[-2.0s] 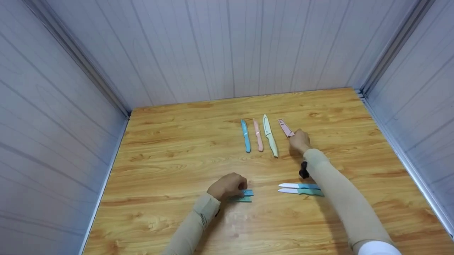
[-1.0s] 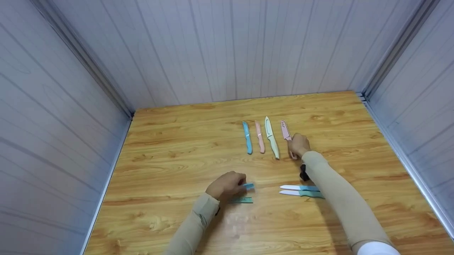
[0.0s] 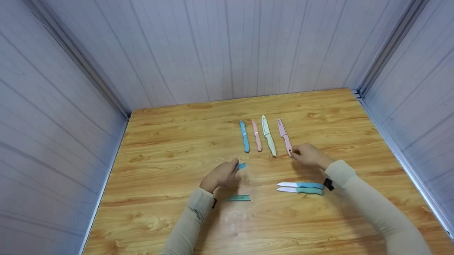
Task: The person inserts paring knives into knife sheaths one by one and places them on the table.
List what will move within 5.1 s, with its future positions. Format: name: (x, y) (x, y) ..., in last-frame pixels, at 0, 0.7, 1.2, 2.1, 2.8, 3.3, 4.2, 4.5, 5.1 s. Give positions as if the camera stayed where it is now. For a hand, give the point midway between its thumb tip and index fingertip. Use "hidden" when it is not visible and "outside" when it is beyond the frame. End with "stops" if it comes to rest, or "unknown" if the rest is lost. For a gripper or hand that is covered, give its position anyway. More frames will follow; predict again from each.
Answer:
blue-handled paring knife: (299, 185) (299, 185) (300, 185) (296, 170) (284, 157) (279, 156) (278, 159) stops
blue knife sheath: (237, 167) (238, 168) (237, 168) (240, 162) (245, 160) (246, 160) (248, 162) (250, 163) (252, 165)
left hand: (237, 167) (238, 167) (237, 167) (240, 162) (245, 160) (245, 160) (247, 161) (249, 162) (251, 163)
right hand: (290, 154) (299, 182) (300, 184) (293, 171) (281, 157) (275, 156) (273, 158) (276, 161) (274, 162)

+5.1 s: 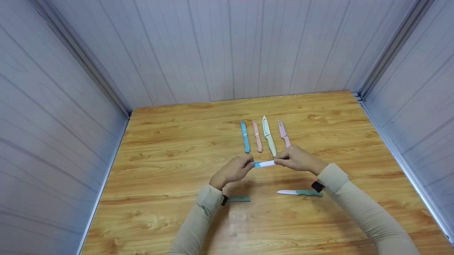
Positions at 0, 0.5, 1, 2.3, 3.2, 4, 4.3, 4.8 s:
blue-handled paring knife: (276, 162) (273, 162) (271, 163) (267, 163) (270, 162) (290, 144) (297, 139) (305, 135)
blue knife sheath: (252, 166) (252, 165) (253, 165) (255, 164) (258, 163) (277, 140) (287, 134) (298, 128)
left hand: (251, 164) (252, 164) (253, 164) (255, 163) (253, 164) (241, 184) (241, 192) (240, 198)
right hand: (275, 164) (270, 163) (267, 163) (266, 164) (266, 159) (288, 142) (296, 140) (303, 135)

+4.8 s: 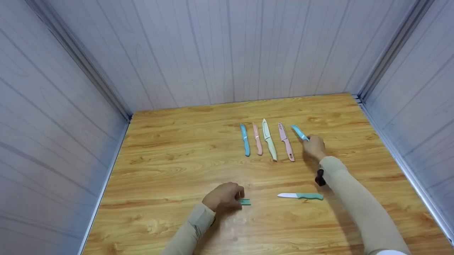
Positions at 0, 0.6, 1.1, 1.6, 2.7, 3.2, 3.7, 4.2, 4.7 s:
green-handled paring knife: (300, 196) (300, 196) (300, 196) (300, 196) (300, 196) (300, 196) (300, 196) (294, 180) (288, 167)
green knife sheath: (240, 202) (240, 202) (240, 203) (240, 195) (239, 182) (240, 182) (239, 182) (239, 180) (240, 171)
left hand: (240, 201) (240, 202) (239, 203) (240, 196) (239, 181) (239, 181) (238, 181) (239, 179) (241, 171)
right hand: (303, 138) (299, 139) (299, 139) (300, 140) (295, 181) (297, 196) (300, 196) (292, 181) (286, 169)

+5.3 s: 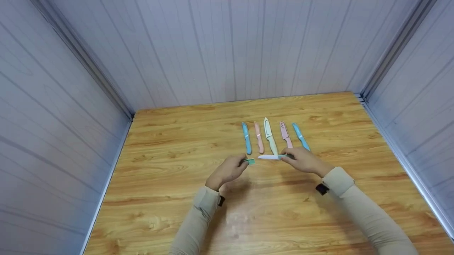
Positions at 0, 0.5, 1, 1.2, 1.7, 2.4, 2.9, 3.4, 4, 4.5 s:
green-handled paring knife: (281, 157) (278, 157) (276, 158) (274, 159) (274, 160) (273, 160) (271, 161) stops
right hand: (277, 157) (275, 156) (271, 157) (270, 158) (269, 158) (268, 160) stops

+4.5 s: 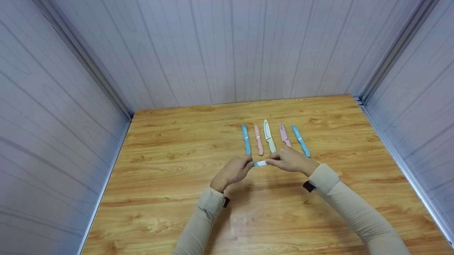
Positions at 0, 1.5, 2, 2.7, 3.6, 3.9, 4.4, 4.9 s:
green-handled paring knife: (268, 162) (266, 162) (266, 163) (266, 163) (282, 149) (293, 141) (311, 137) (321, 137)
green knife sheath: (250, 165) (252, 165) (253, 164) (254, 163) (269, 149) (281, 138) (301, 131) (314, 130)
left hand: (251, 164) (253, 163) (255, 164) (256, 162) (237, 163) (229, 166) (223, 168) (222, 171)
right hand: (266, 163) (262, 163) (261, 163) (262, 162) (282, 150) (292, 143) (310, 139) (322, 139)

